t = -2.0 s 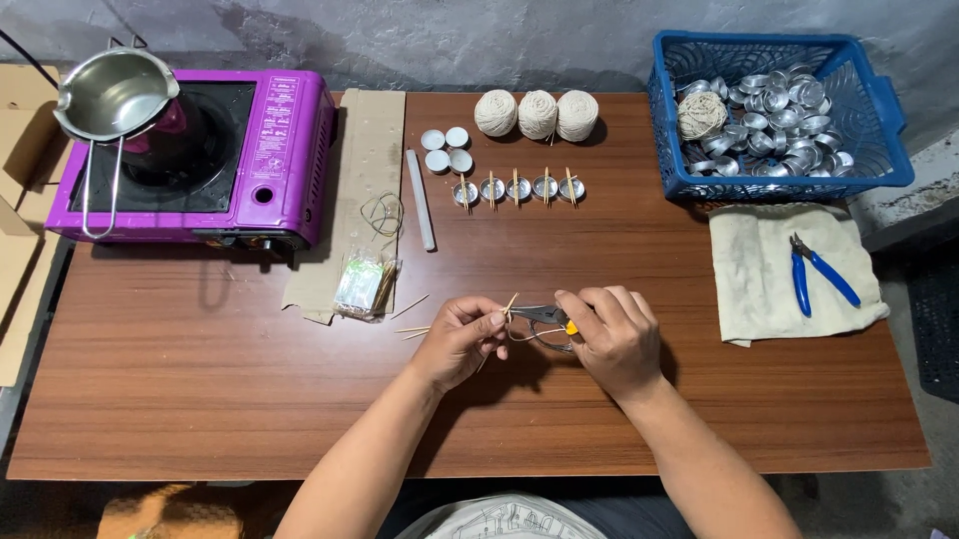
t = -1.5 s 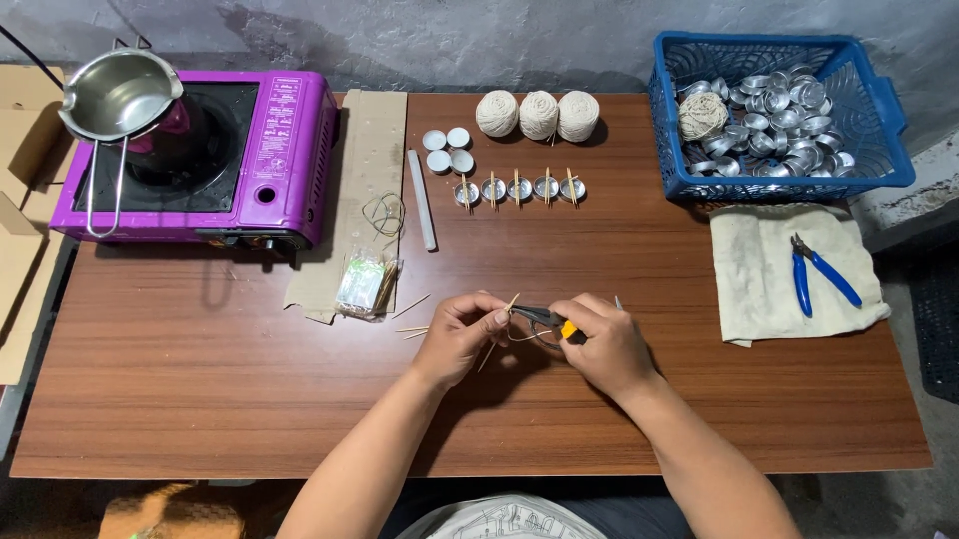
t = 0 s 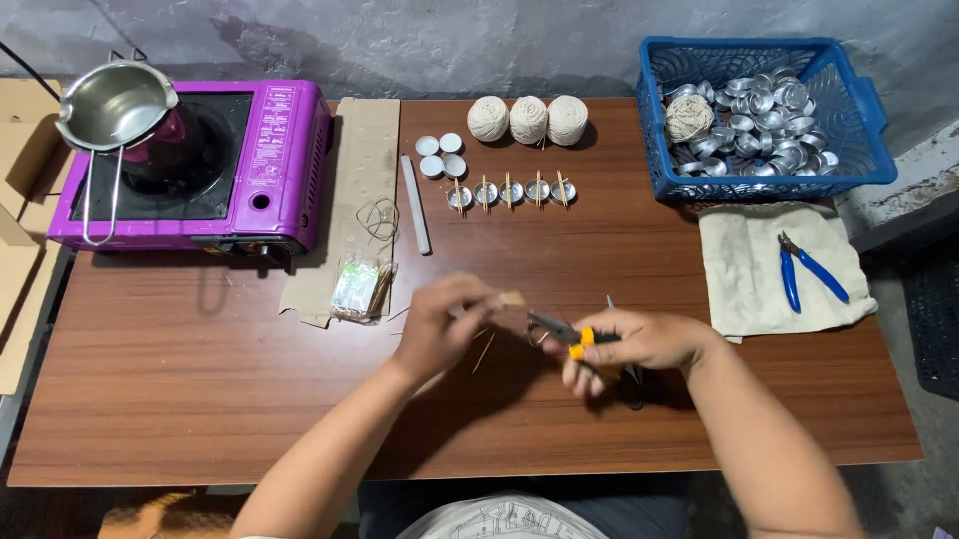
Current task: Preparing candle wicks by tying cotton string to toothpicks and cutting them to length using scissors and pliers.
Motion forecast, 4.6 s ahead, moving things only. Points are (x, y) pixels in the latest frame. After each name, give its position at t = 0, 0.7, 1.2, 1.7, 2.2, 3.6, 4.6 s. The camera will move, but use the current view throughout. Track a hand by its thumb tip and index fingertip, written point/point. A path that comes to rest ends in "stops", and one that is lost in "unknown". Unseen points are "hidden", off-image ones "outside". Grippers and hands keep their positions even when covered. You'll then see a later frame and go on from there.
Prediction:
yellow and black needle-nose pliers: (578, 338) (557, 294) (559, 296) (556, 302) (555, 303) (608, 269) (608, 269)
pair of wooden toothpicks: (506, 304) (495, 298) (500, 301) (501, 305) (502, 304) (510, 308) (525, 316)
length of cotton wick string: (536, 335) (516, 335) (518, 336) (517, 335) (517, 336) (522, 337) (525, 333)
left hand: (503, 308)/(503, 301) (493, 306)/(501, 304) (501, 310)/(507, 308) (504, 313)/(508, 313) (505, 315)/(510, 317) (516, 319)/(503, 311) (523, 327)/(519, 323)
right hand: (577, 355)/(560, 367) (566, 287)/(547, 264) (565, 286)/(552, 265) (564, 289)/(542, 271) (563, 290)/(534, 268) (554, 294)/(553, 289) (527, 317)/(532, 325)

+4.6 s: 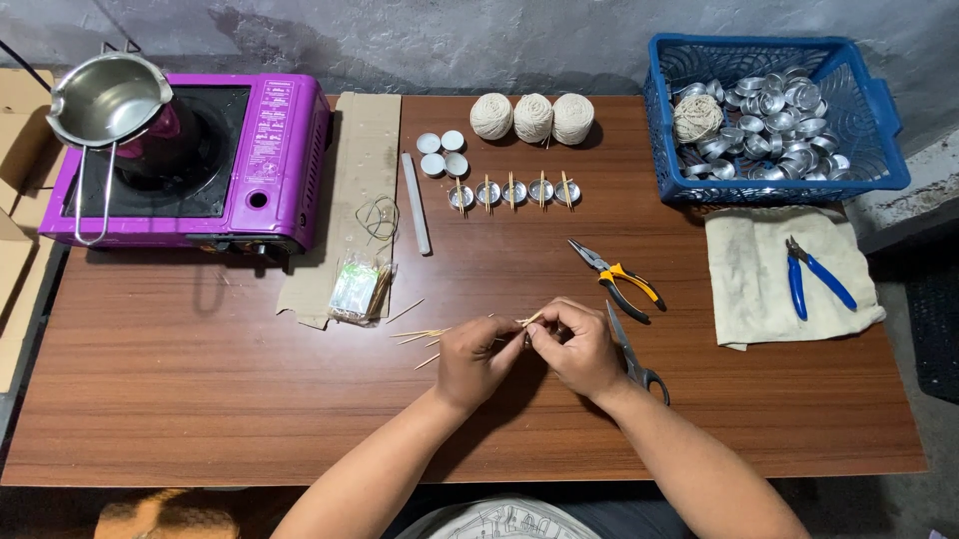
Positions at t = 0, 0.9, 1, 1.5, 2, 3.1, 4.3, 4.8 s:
pair of wooden toothpicks: (527, 322) (532, 323) (530, 325) (527, 321) (527, 320) (529, 321) (512, 303) (512, 304)
length of cotton wick string: (527, 340) (535, 345) (534, 344) (530, 360) stops
left hand: (524, 333)/(521, 329) (537, 340)/(535, 328) (537, 339)/(531, 328) (535, 333)/(529, 325) (533, 333)/(529, 328) (521, 333)/(520, 331) (518, 316)/(516, 308) (514, 322)/(513, 311)
right hand: (530, 324)/(534, 332) (543, 331)/(528, 308) (542, 322)/(519, 308) (534, 321)/(524, 319) (536, 322)/(526, 320) (530, 326)/(531, 328) (617, 343)/(609, 324) (633, 405)/(640, 359)

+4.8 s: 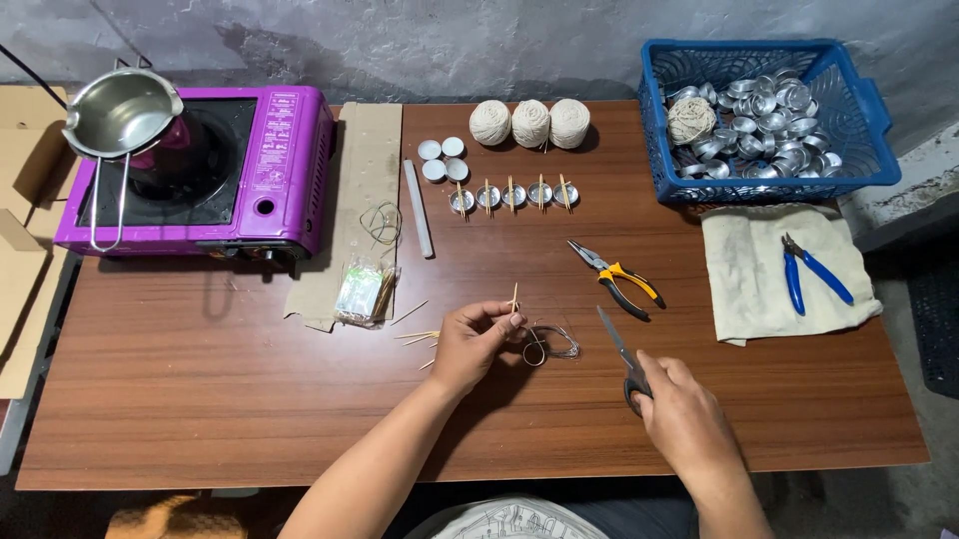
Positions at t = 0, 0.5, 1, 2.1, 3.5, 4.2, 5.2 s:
black-handled scissors: (629, 364) (583, 387) (566, 383) (579, 363) (614, 361) stops
right hand: (636, 401)/(641, 355) (587, 428)/(563, 394) (593, 403)/(553, 399) (564, 393)/(583, 349) (696, 163)/(714, 148) (595, 208)/(594, 178) (593, 211)/(601, 180)

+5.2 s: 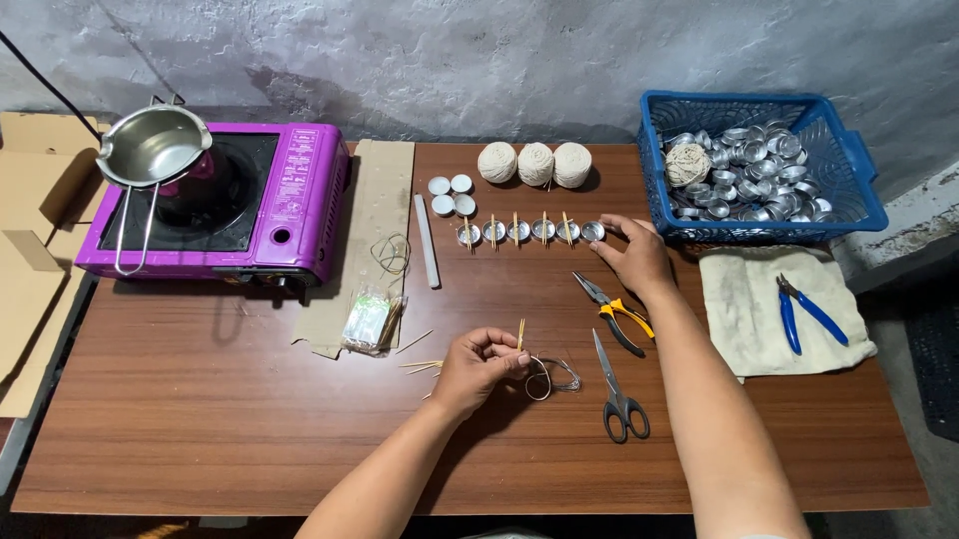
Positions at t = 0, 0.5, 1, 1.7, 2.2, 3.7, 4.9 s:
pair of wooden toothpicks: (520, 337) (513, 346) (575, 266) (591, 237) stops
length of cotton wick string: (538, 382) (537, 384) (536, 384) (536, 383) (536, 383) (536, 374) (566, 340)
left hand: (529, 358)/(515, 343) (522, 348)/(510, 345) (525, 354)/(517, 335) (533, 369)/(525, 346) (535, 370)/(527, 346) (502, 363)/(506, 337) (476, 342)/(485, 327)
right hand: (595, 248)/(603, 220) (531, 358)/(524, 347) (569, 285)/(570, 288) (592, 253)/(596, 258) (592, 249)/(599, 256) (534, 370)/(538, 359) (575, 320)/(571, 318)

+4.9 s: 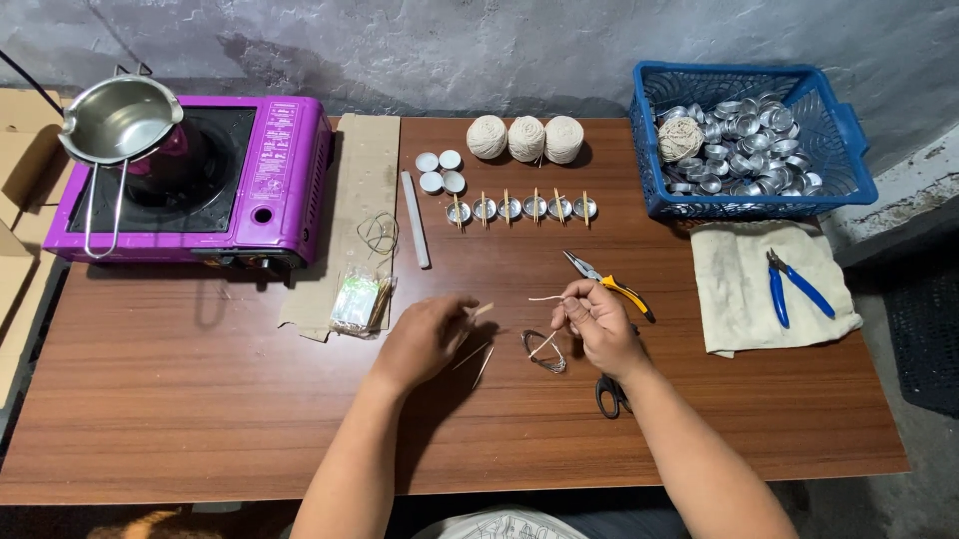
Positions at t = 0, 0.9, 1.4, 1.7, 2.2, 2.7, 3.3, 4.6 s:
length of cotton wick string: (557, 319) (559, 320) (561, 324) (556, 331) (535, 335) (535, 337) (528, 344) (544, 347)
pair of wooden toothpicks: (479, 311) (460, 334) (466, 310) (496, 314) (508, 334) hidden hidden (524, 335)
left hand: (467, 322)/(475, 307) (454, 343)/(450, 340) (467, 321)/(461, 317) (492, 322)/(500, 306) (515, 339)/(509, 325) (523, 349)/(520, 343) (507, 352)/(506, 348) (524, 348)/(528, 345)
right hand: (566, 299)/(562, 297) (575, 298)/(569, 296) (574, 299)/(569, 296) (564, 304)/(565, 289) (522, 334)/(519, 330) (523, 332)/(519, 331) (519, 346)/(516, 344) (545, 316)/(544, 308)

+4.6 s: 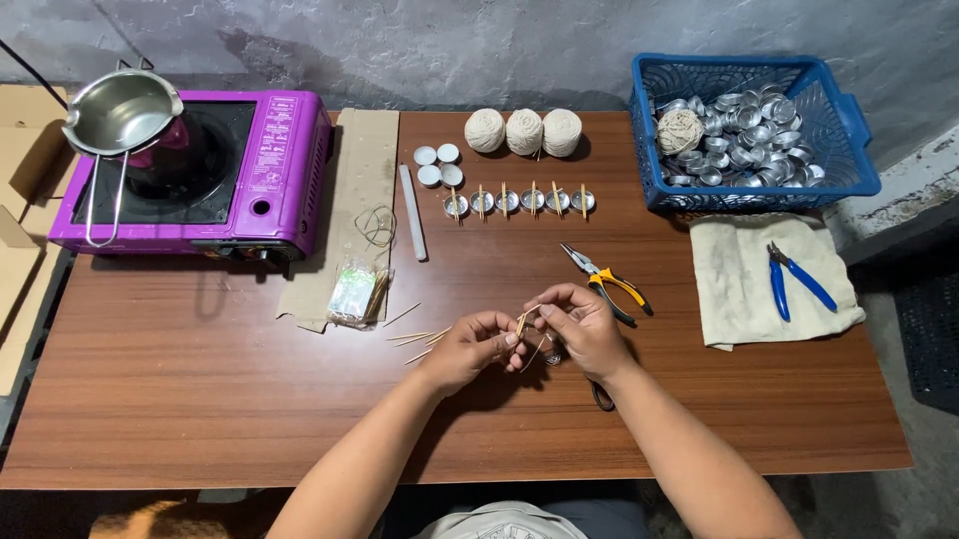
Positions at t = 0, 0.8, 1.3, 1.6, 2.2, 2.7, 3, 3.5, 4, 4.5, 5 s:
right hand: (540, 306)/(538, 297) (544, 304)/(542, 297) (541, 311)/(539, 302) (537, 316)/(534, 309) (537, 316)/(534, 309) (536, 320)/(531, 313) (533, 323)/(525, 314) (527, 329)/(520, 317) (513, 333)/(504, 333) (514, 338)/(505, 344) (521, 318)/(510, 308)

